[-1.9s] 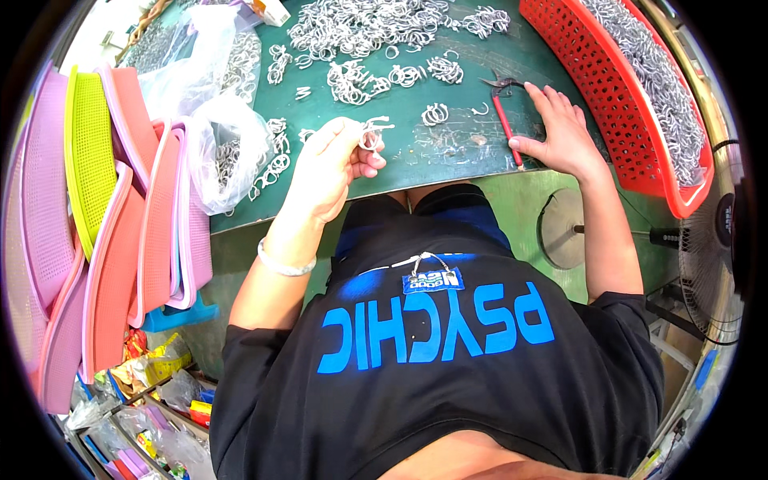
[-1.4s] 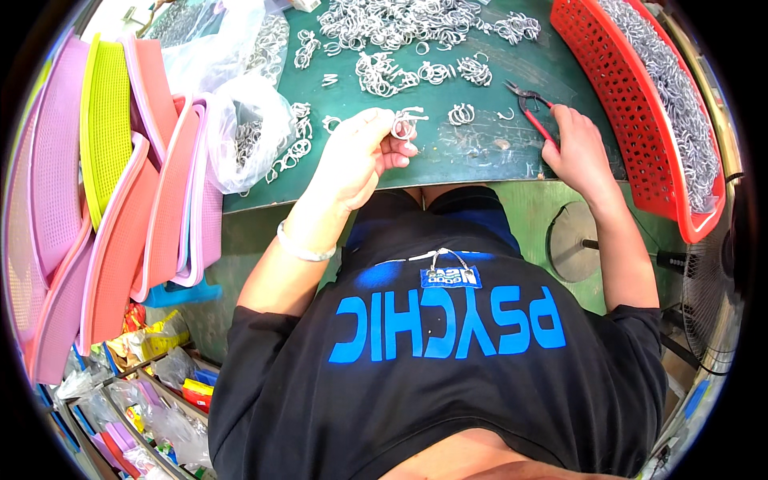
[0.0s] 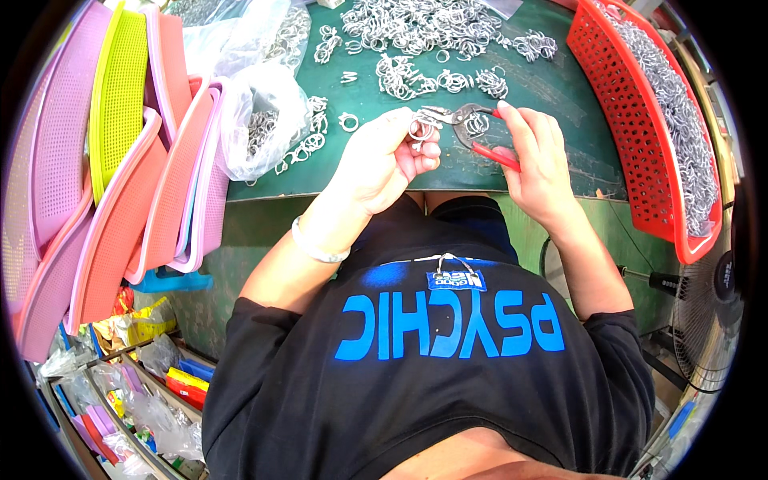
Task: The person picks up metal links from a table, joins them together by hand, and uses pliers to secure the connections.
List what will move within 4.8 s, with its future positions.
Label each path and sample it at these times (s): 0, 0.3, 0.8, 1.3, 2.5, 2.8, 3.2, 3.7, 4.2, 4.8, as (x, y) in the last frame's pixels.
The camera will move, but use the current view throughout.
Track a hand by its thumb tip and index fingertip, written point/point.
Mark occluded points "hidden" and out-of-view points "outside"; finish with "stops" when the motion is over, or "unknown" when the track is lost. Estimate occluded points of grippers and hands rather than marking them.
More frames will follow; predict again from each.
red-handled pliers: (480, 130) (486, 130) (479, 130) (484, 128) (469, 126) (458, 115) (448, 97) (508, 105) (569, 109) (569, 109)
cluster of silver metal links: (424, 126) (424, 128) (435, 128) (437, 127) (428, 113) (412, 105) (404, 85) (375, 82) (426, 106) (413, 114)
left hand: (406, 109)/(416, 130) (404, 108)/(416, 130) (418, 112)/(431, 131) (419, 113)/(430, 132) (410, 108)/(423, 120) (400, 99)/(407, 105) (396, 82)/(400, 86) (352, 70)/(367, 81) (400, 96)/(407, 107) (392, 104)/(397, 115)
right hand: (506, 152)/(503, 107) (511, 153)/(511, 107) (511, 144)/(510, 102) (510, 138)/(511, 103) (486, 133)/(481, 123) (481, 125)/(476, 115) (473, 116)/(466, 107) (516, 125)/(525, 96) (511, 107)/(516, 79) (445, 116)/(447, 113)

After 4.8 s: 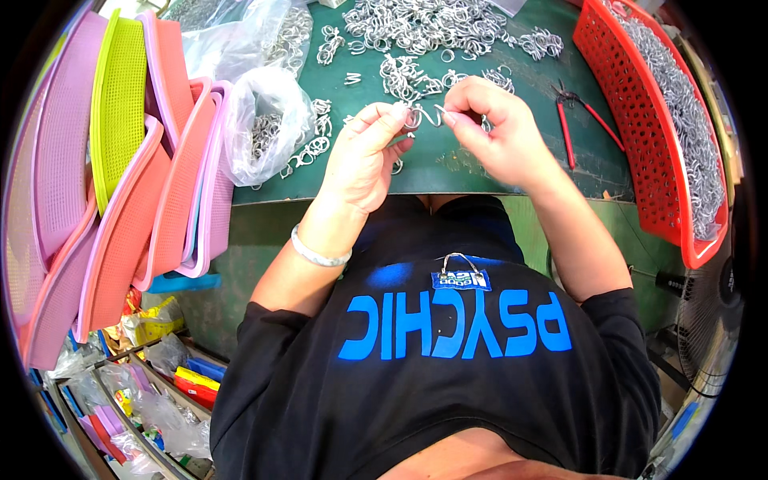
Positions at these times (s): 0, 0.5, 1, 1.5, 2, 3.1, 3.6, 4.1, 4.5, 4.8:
cluster of silver metal links: (418, 116) (381, 119) (351, 93) (357, 67) (412, 86) hidden hidden hidden hidden hidden
left hand: (396, 106)/(402, 118) (364, 115)/(374, 123) (347, 96)/(351, 100) (358, 82)/(352, 71) (408, 107)/(404, 95) (395, 145)/(390, 127) (397, 151)/(400, 127) (455, 142)/(452, 120) (456, 132)/(455, 127) (445, 115)/(450, 119)
right hand: (450, 119)/(453, 116) (436, 62)/(438, 64) outside (373, 74)/(366, 62) (419, 105)/(410, 73) (590, 49)/(597, 31) (486, 130)/(497, 109) (481, 138)/(481, 113) stops

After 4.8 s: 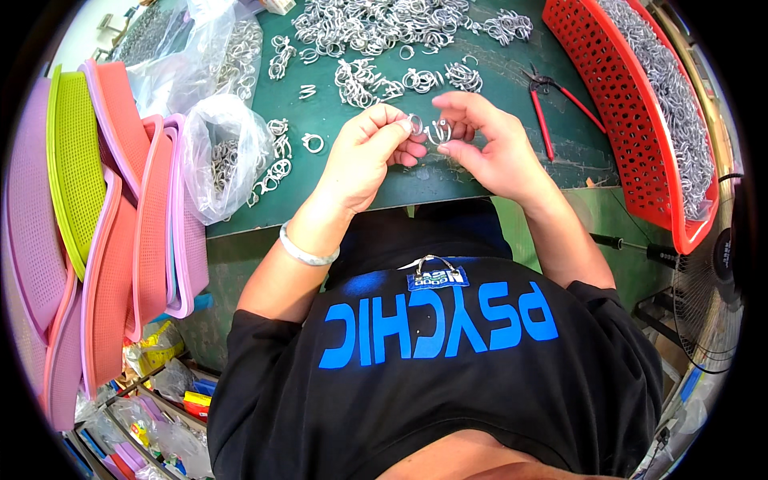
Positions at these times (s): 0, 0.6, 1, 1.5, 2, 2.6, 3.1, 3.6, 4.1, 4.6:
cluster of silver metal links: (439, 132) (440, 129) (429, 135) (424, 138) (435, 135) (482, 98) hidden hidden hidden hidden
cluster of silver metal links: (391, 89) (391, 89) (391, 89) (391, 89) (391, 89) (391, 89) (402, 90) (416, 92) (412, 111) (411, 116)
left hand: (406, 123)/(413, 126) (309, 134)/(318, 113) (235, 137)/(232, 123) (233, 140)/(225, 135) (238, 142)/(228, 136) (262, 129)/(248, 113) (397, 96)/(393, 78) (394, 87)/(417, 102) (392, 103)/(413, 120) (394, 110)/(421, 128)
right hand: (447, 145)/(440, 113) (447, 146)/(443, 117) (437, 153)/(433, 123) (431, 154)/(430, 111) (439, 144)/(445, 99) (494, 102)/(511, 68) unknown

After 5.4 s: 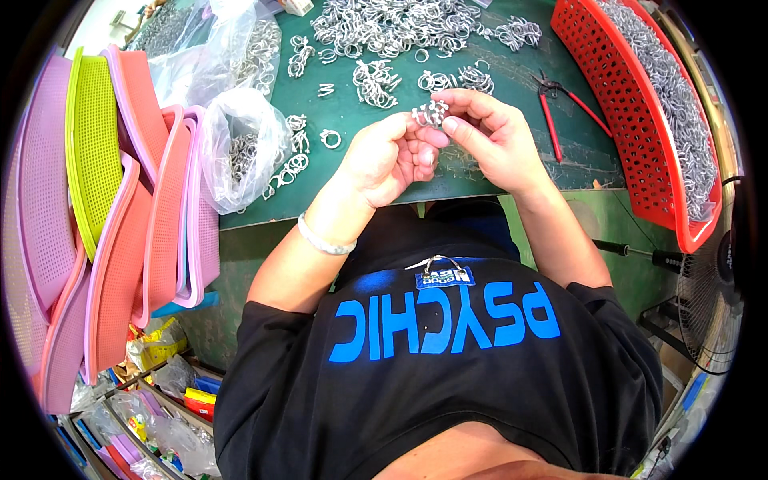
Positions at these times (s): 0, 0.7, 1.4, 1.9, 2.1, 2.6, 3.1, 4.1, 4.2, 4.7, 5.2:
cluster of silver metal links: (431, 114) (432, 116) (441, 118) (440, 117) (453, 106) hidden hidden hidden hidden hidden hidden
cluster of silver metal links: (437, 82) (437, 82) (437, 82) (437, 82) (437, 82) (437, 82) (437, 82) (415, 116) (416, 119) (417, 121) (422, 130)
left hand: (411, 114)/(437, 135) (413, 114)/(436, 138) (419, 116)/(440, 139) (418, 116)/(442, 138) (417, 114)/(439, 142) (389, 114)/(412, 145) (416, 131)/(426, 145) (411, 128)/(410, 104) (409, 129)/(409, 107) (417, 134)/(409, 118) (419, 148)/(411, 127)
right hand: (447, 122)/(435, 100) (451, 126)/(438, 102) (455, 129)/(446, 104) (455, 122)/(443, 102) (470, 112)/(462, 92) unknown

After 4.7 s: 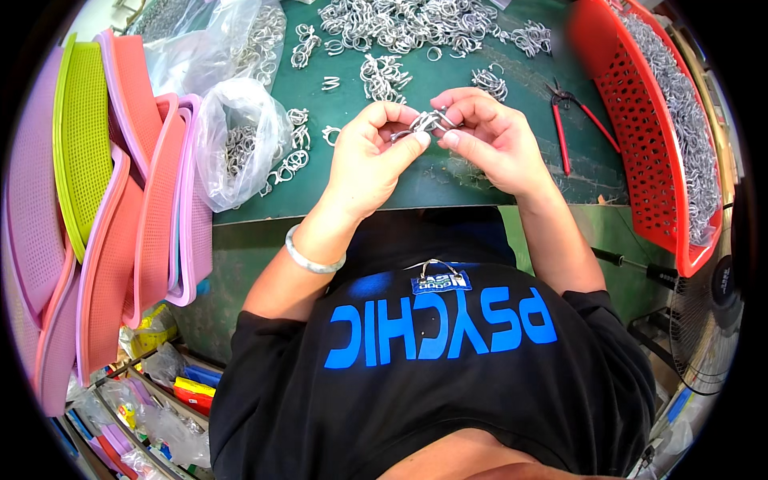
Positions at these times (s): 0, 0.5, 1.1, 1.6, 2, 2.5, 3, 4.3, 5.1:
left hand: (427, 138)/(419, 120) (427, 153)/(421, 130) (422, 148)/(424, 133) (424, 138)/(427, 128) (414, 139)/(418, 125) (411, 139)/(416, 126) (419, 138)/(424, 129) (408, 120)/(428, 127) (402, 108)/(425, 126)
right hand: (451, 138)/(450, 127) (447, 142)/(449, 130) (452, 137)/(462, 127) (457, 136)/(469, 122) (459, 135)/(469, 113) (456, 135)/(463, 102) (457, 130)/(456, 102) (454, 121)/(446, 116) (448, 123)/(442, 120)

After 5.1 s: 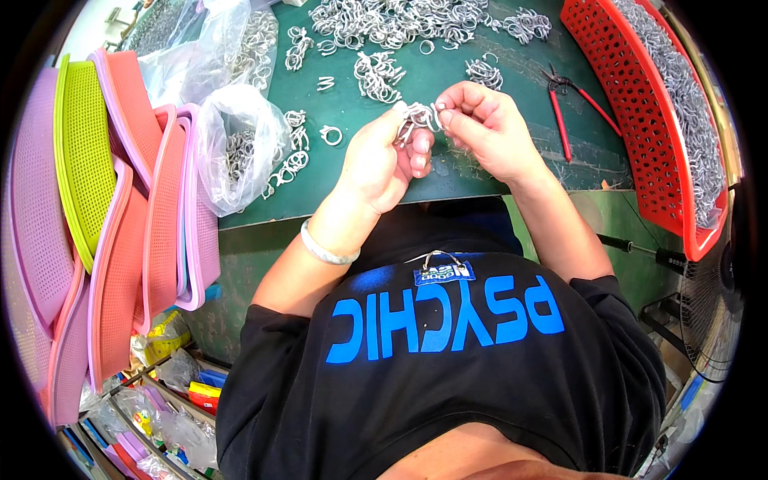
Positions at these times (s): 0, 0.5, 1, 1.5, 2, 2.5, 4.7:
cluster of silver metal links: (416, 120) (411, 116) (369, 113) (357, 112) (355, 99) (363, 119) outside
left hand: (397, 104)/(421, 120) (398, 96)/(417, 117) (349, 96)/(381, 111) (335, 102)/(365, 105) (330, 94)/(357, 93) (345, 105)/(369, 108) outside
right hand: (444, 115)/(438, 113) (445, 138)/(437, 136) (419, 60)/(421, 59) outside (364, 71)/(350, 65) (384, 103)/(370, 94) outside

